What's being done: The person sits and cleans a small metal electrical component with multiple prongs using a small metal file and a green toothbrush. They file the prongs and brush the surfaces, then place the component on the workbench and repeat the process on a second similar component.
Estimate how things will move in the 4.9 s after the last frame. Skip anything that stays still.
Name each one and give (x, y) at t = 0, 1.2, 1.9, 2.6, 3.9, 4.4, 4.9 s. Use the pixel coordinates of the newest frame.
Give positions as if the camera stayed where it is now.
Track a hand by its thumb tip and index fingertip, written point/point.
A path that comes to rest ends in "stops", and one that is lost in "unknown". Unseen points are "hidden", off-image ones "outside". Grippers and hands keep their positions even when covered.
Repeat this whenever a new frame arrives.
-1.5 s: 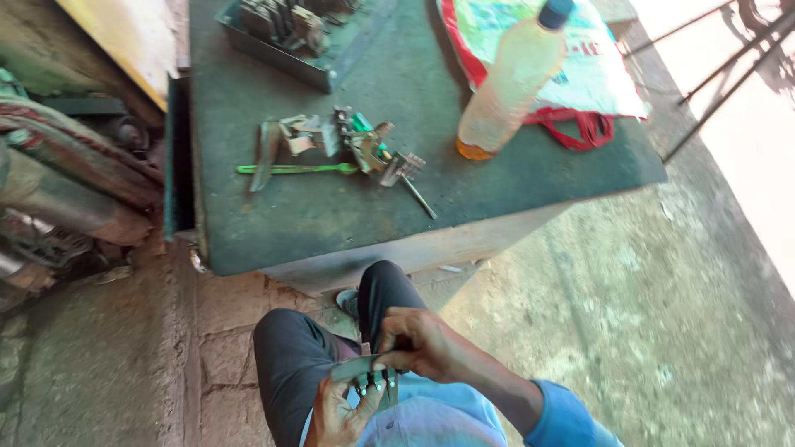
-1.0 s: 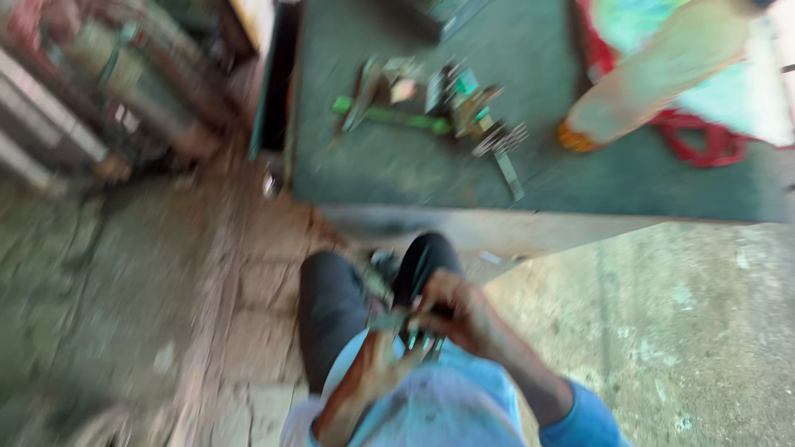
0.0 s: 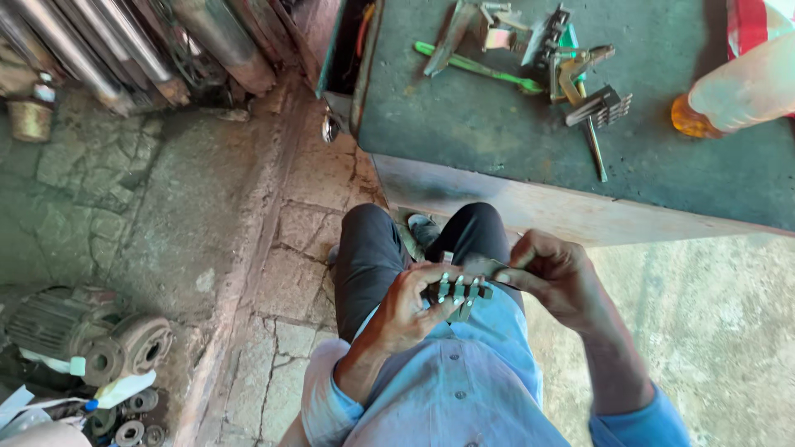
multi-pronged metal contact assembly: (457, 291) (441, 295) (449, 293) (437, 294) (448, 287) (441, 293) (433, 295)
flat dark abrasive file strip: (484, 267) (418, 272) (451, 267) (470, 269) (461, 256) (421, 266) (415, 271)
left hand: (459, 306)/(464, 282) (452, 303)/(443, 267) (450, 306)/(436, 275) (439, 302)/(447, 281) (452, 303)/(453, 281) (448, 299)/(434, 267) (439, 299)/(440, 281)
right hand: (490, 273)/(503, 271) (449, 284)/(461, 276) (461, 279)/(479, 277) (471, 277)/(483, 271) (467, 265)/(476, 264) (450, 283)/(468, 275) (448, 282)/(464, 273)

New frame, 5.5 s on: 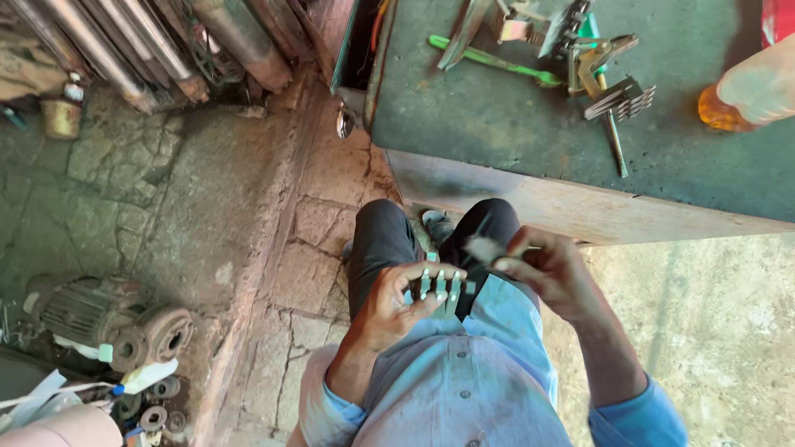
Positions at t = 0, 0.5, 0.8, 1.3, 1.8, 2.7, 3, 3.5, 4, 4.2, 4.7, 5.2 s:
multi-pronged metal contact assembly: (440, 287) (439, 273) (437, 271) (445, 269) (445, 264) (442, 266) (439, 264) (436, 259) (440, 259) (443, 269) (430, 263) (429, 271)
flat dark abrasive file strip: (487, 252) (524, 282) (504, 263) (490, 264) (454, 291) (446, 282) (466, 277) (441, 274) (438, 287) (472, 275) (503, 251) (494, 244)
left hand: (442, 300)/(454, 280) (446, 278)/(453, 254) (445, 276)/(450, 250) (444, 278)/(452, 250) (446, 273)/(453, 248) (431, 287)/(452, 254) (436, 277)/(444, 249) (436, 282)/(446, 246) (434, 282)/(449, 254) (441, 276)/(447, 251) (424, 266)/(433, 246) (416, 263)/(434, 246)
right hand: (498, 264)/(507, 264) (520, 262)/(525, 257) (509, 291)/(503, 264) (480, 275)/(471, 261) (461, 288)/(462, 284) (455, 313)/(441, 292) (486, 267)/(476, 257) (452, 293)/(445, 277) (448, 292)/(444, 281) (483, 274)/(469, 256) (520, 251)/(511, 247) (490, 252)/(484, 250)

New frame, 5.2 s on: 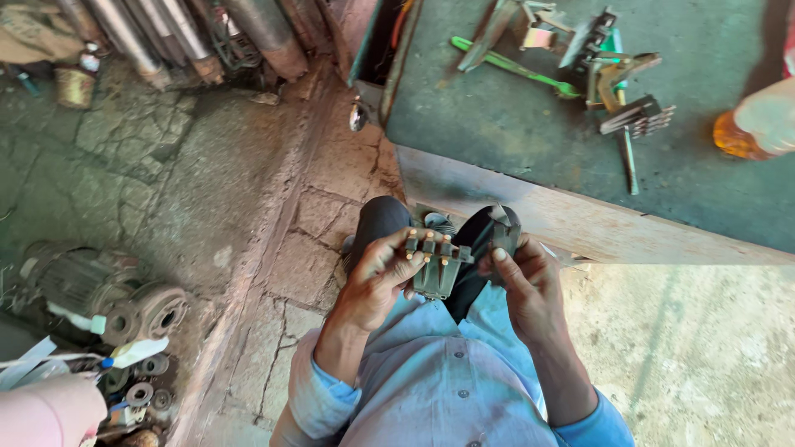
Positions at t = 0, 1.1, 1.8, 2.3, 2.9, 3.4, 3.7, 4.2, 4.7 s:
multi-pronged metal contact assembly: (436, 263) (426, 250) (422, 248) (433, 248) (427, 238) (432, 241) (436, 250) stops
flat dark abrasive file strip: (502, 242) (475, 241) (462, 282) (463, 275) (432, 264) hidden hidden hidden (441, 272)
left hand: (424, 254)/(442, 240) (426, 269)/(421, 218) (415, 259)/(405, 216) (413, 250)/(405, 237) (410, 246)/(401, 246) (419, 254)/(408, 249) (424, 260)/(410, 253) (420, 250)/(406, 247) (418, 253)/(412, 250)
right hand: (497, 250)/(491, 247) (462, 256)/(461, 254) (469, 293)/(461, 290) (473, 293)/(468, 271) (439, 295)/(430, 263) (432, 304)/(432, 271) (432, 304)/(425, 268) (449, 301)/(437, 261) (468, 312)/(444, 269)

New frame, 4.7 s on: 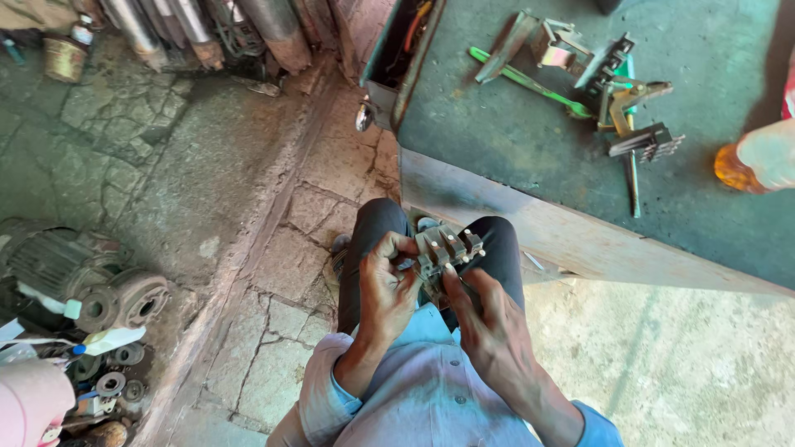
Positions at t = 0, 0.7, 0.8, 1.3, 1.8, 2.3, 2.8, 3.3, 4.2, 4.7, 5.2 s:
flat dark abrasive file strip: (447, 278) (448, 281) (451, 284) (471, 279) (489, 274) (454, 276) (446, 270) (442, 270) (448, 278) (451, 286) (444, 273)
right hand: (470, 320)/(452, 275) (459, 297)/(449, 275) (459, 291)/(451, 278) (467, 307)/(452, 276) (505, 286)/(483, 286) (466, 312)/(458, 272) (462, 299)/(454, 274) (468, 312)/(448, 277) (460, 299)/(449, 282) (462, 296)/(455, 283) (463, 309)/(455, 280)

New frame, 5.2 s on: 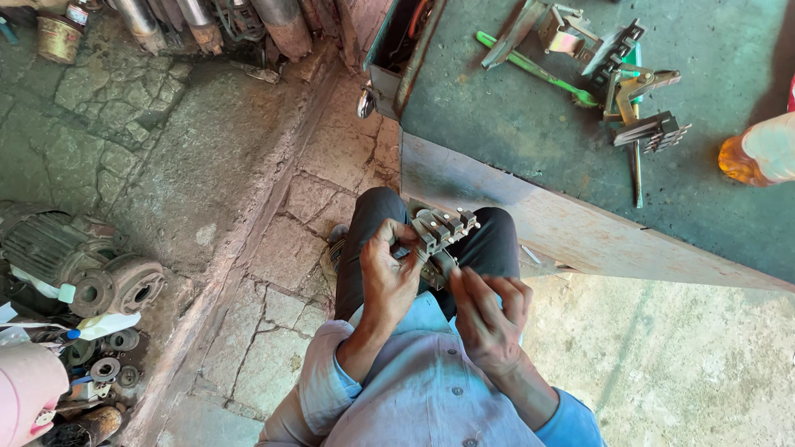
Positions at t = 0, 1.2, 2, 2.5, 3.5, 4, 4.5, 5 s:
multi-pronged metal contact assembly: (441, 237) (443, 238) (443, 240) (441, 237) (452, 246) (453, 244) (437, 240) (470, 234)
flat dark abrasive file strip: (446, 263) (451, 271) (450, 272) (446, 262) (520, 262) (484, 274) (534, 273) (532, 272)
left hand: (427, 240)/(415, 240) (427, 240)/(416, 239) (428, 242)/(417, 242) (426, 241)/(415, 242) (436, 248)/(419, 243) (436, 245)/(420, 242) (429, 243)/(416, 242) (451, 233)/(443, 218)
right hand: (464, 300)/(457, 270) (463, 290)/(454, 272) (464, 288)/(455, 271) (464, 295)/(454, 271) (528, 278)/(512, 275) (493, 290)/(485, 266) (541, 293)/(534, 283) (544, 289)/(532, 285)

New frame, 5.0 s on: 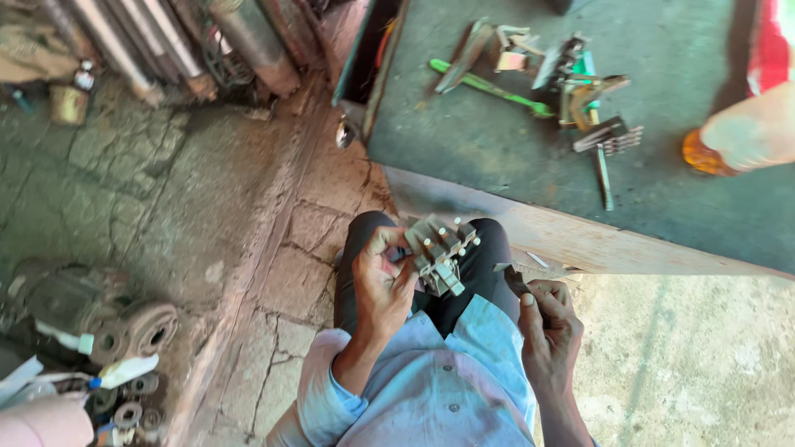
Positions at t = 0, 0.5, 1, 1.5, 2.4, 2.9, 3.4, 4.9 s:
multi-pronged metal contact assembly: (439, 251) (614, 134) (710, 64) (671, 107) stops
flat dark abrasive file strip: (514, 281) (554, 280) (557, 277) (550, 279) (551, 286) (541, 281) (531, 279) (482, 265)
multi-pronged metal contact assembly: (537, 56) (537, 56) (537, 56) (496, 53) (540, 16) (489, 186) (464, 258) (461, 288)
left hand: (424, 250)/(414, 237) (598, 137)/(582, 121) (675, 61)/(673, 35) (591, 42)/(602, 19) (521, 37)/(518, 13) (469, 188)/(495, 162) (451, 271)/(450, 250) (446, 302)/(451, 286)
right hand: (527, 296)/(516, 293) (564, 295)/(553, 290) (568, 293)/(557, 289) (560, 294)/(547, 296) (560, 302)/(548, 301) (553, 299)/(540, 296) (545, 293)/(522, 292) (501, 296)/(473, 269)

